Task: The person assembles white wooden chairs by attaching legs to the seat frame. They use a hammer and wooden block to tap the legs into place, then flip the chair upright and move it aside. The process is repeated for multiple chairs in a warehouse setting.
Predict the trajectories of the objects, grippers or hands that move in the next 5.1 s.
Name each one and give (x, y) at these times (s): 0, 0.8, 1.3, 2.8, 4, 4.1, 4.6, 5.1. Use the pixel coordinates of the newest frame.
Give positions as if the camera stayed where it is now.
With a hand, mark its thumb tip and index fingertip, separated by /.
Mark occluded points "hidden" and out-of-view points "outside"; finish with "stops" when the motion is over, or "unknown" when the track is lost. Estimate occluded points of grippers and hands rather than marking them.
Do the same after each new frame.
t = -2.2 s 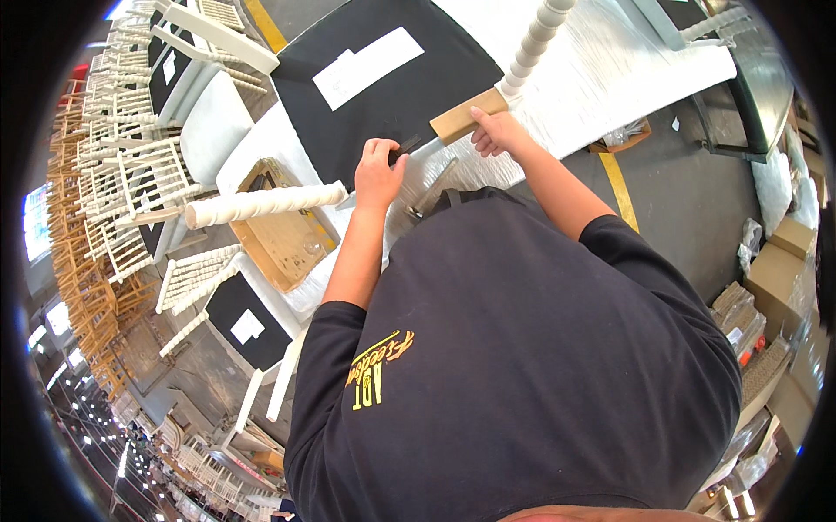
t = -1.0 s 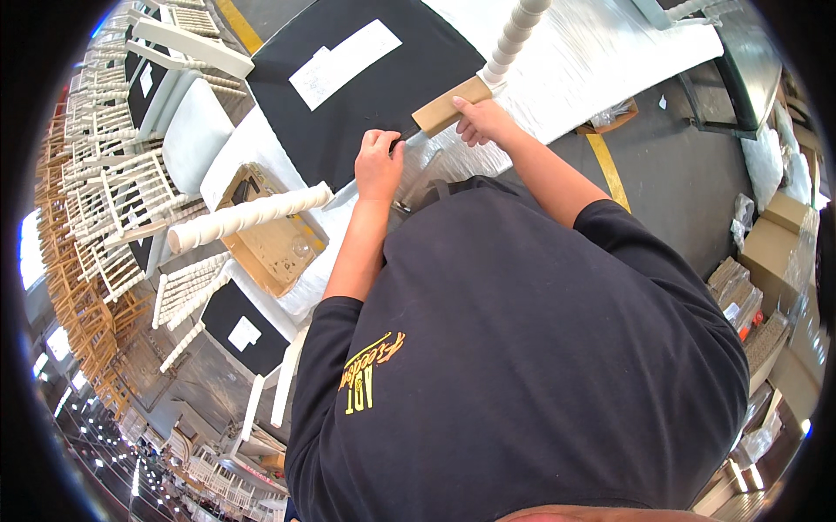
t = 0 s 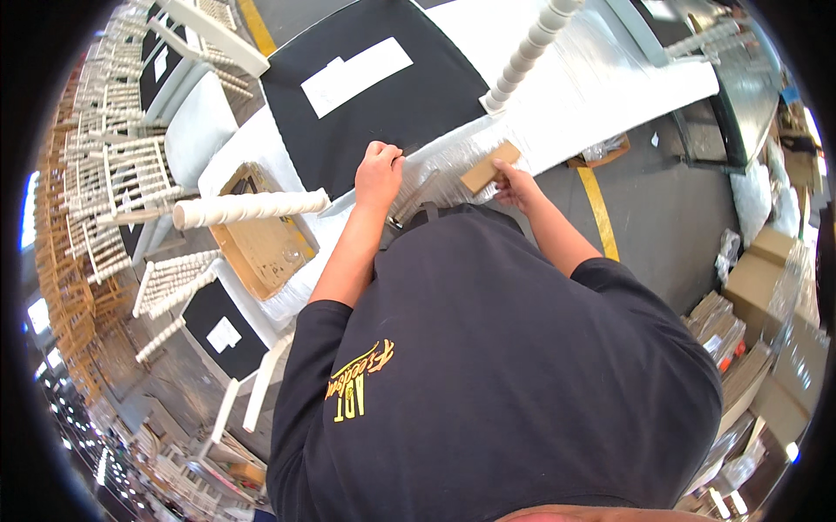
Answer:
wooden block: (490, 166) (434, 181) stops
small metal hammer: (414, 197) (414, 197) (414, 197) (414, 197) (414, 197) (414, 197) (414, 197) (429, 208)
right hand: (494, 157)/(494, 178) (390, 122)/(390, 121) (393, 127)/(390, 125) (427, 138)/(433, 140) (424, 139)/(429, 137) (424, 139)/(428, 138) (436, 189)/(427, 185) (449, 204)/(448, 200)

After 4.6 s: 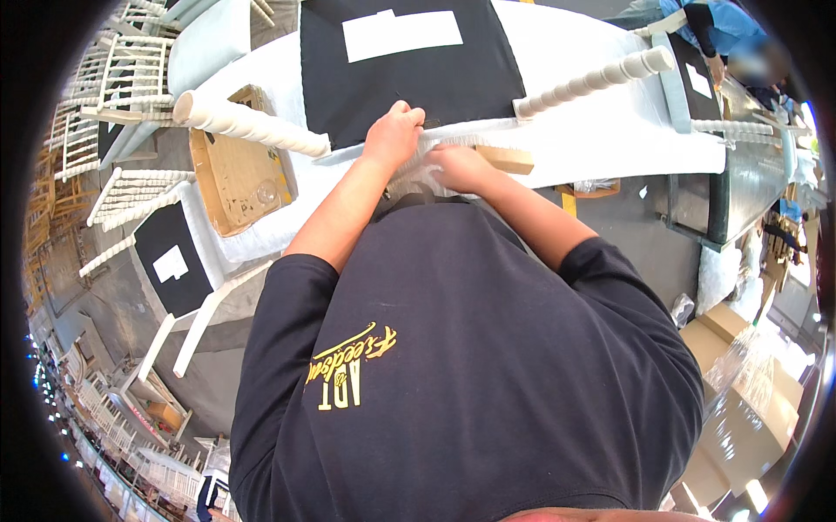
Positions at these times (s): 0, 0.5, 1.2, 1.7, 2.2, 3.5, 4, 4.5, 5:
small metal hammer: (411, 172) (425, 187) (460, 130) (458, 128) (458, 134) (460, 123) (480, 123) (455, 138) (461, 167)
right hand: (437, 171)/(429, 164) (442, 189)/(442, 185) (464, 149)/(471, 140) (464, 145)/(470, 134) (462, 153)/(468, 139) (464, 144)/(469, 131) (470, 143)/(479, 132) (462, 149)/(472, 144) (465, 180)/(472, 169)

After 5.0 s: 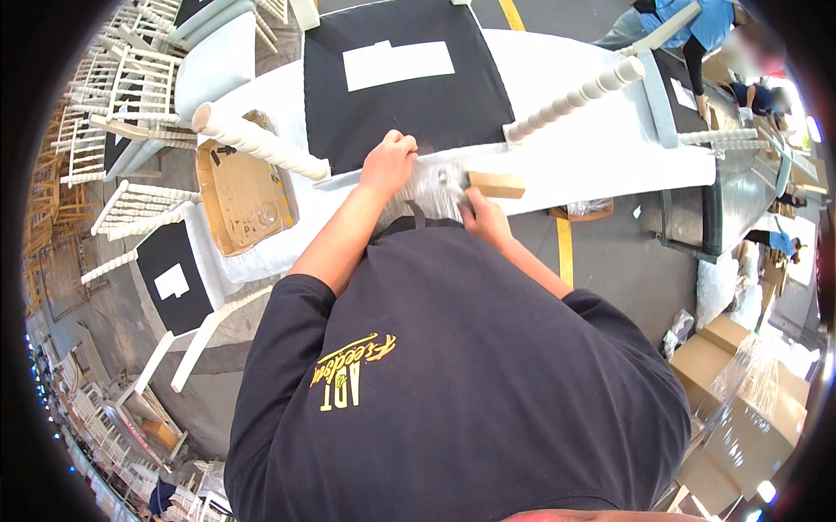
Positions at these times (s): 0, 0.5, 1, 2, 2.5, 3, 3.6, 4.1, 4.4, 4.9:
small metal hammer: (456, 192) (432, 192) stops
left hand: (413, 155)/(412, 149) (379, 170)/(378, 158) (378, 168)/(377, 159) (408, 148)/(406, 143) (410, 152)/(408, 148) (408, 156)/(411, 154) (394, 160)/(396, 150) (407, 158)/(406, 152) stops
right hand: (459, 204)/(466, 195) (428, 175)/(432, 173) (400, 120)/(402, 117) (418, 140)/(416, 144) (407, 143)/(407, 151) (412, 155)/(413, 156) (431, 145)/(430, 149) stops

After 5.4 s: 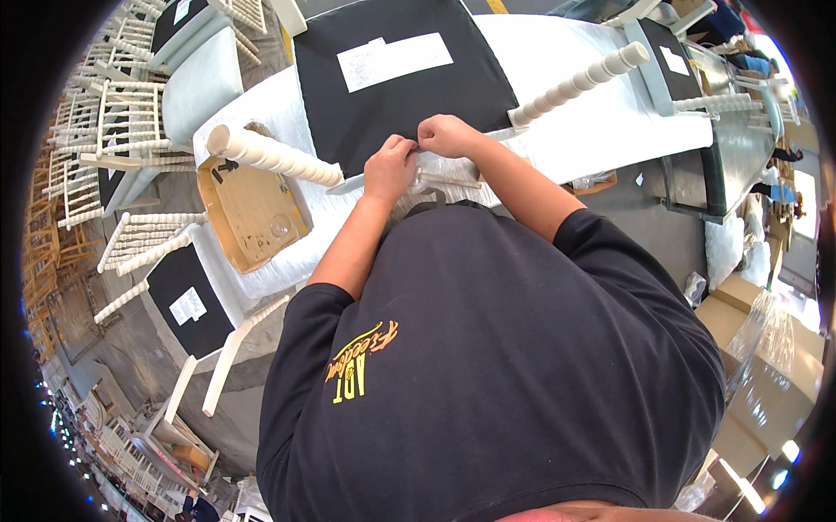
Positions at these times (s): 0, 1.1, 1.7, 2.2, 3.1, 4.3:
small metal hammer: (447, 179) (447, 179) (447, 179) (434, 181) (435, 141) (427, 114)
left hand: (415, 154)/(415, 146) (406, 151)/(410, 146) (403, 153)/(397, 147) (388, 169)/(385, 153) (393, 167)/(390, 152) (397, 171)/(393, 156)
right hand: (424, 144)/(424, 142) (421, 146)/(428, 143) (445, 151)/(449, 156) (446, 187)/(443, 179) (445, 152)/(453, 148) (428, 147)/(431, 146)

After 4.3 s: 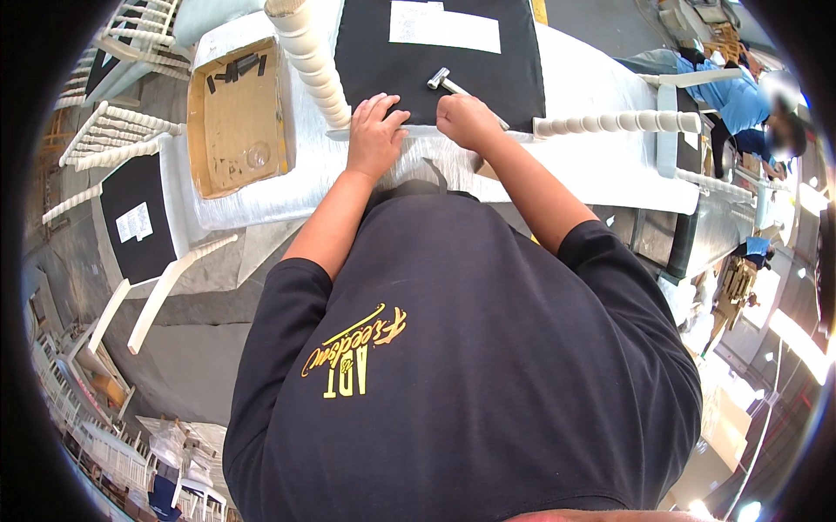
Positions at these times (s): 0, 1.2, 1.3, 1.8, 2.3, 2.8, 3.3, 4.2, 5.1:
right hand: (443, 118)/(445, 119) (442, 115)/(444, 114) (442, 115)/(444, 114) (443, 107)/(446, 108) (454, 96)/(462, 86) (444, 117)/(444, 115) (446, 115)/(447, 115) (460, 86)/(470, 82) (435, 116)/(442, 114)

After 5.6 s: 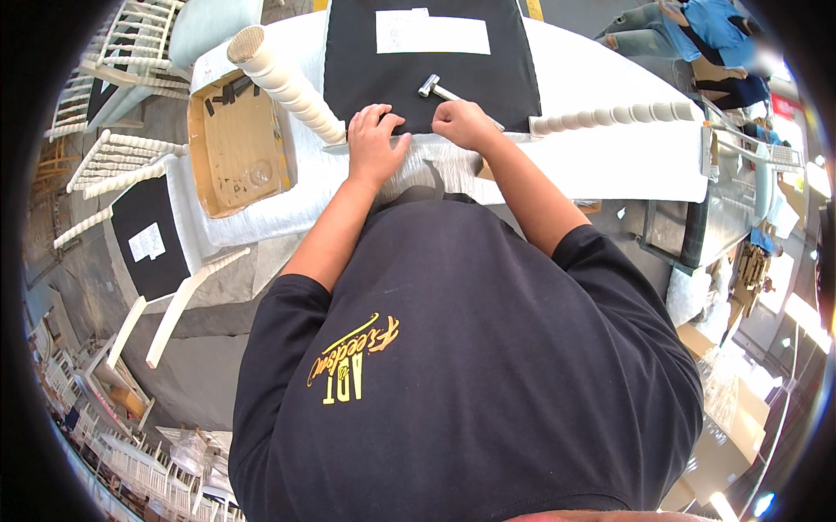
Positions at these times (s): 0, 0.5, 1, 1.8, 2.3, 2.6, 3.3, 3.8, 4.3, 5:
small metal hammer: (447, 95) (447, 95) (447, 95) (447, 95) (447, 95) (447, 95) (456, 102) (456, 137) (452, 137) (467, 122)
left hand: (407, 136)/(399, 122) (424, 130)/(403, 93) (422, 135)/(405, 92) (423, 138)/(409, 94) unknown
right hand: (436, 127)/(438, 125) (438, 126)/(440, 126) (436, 127)/(437, 127) (433, 130)/(435, 129) (427, 134)/(435, 131) (434, 126)/(435, 125) (457, 114)/(462, 117) (459, 152)/(461, 140) (456, 149)/(460, 136) (460, 140)/(469, 128)

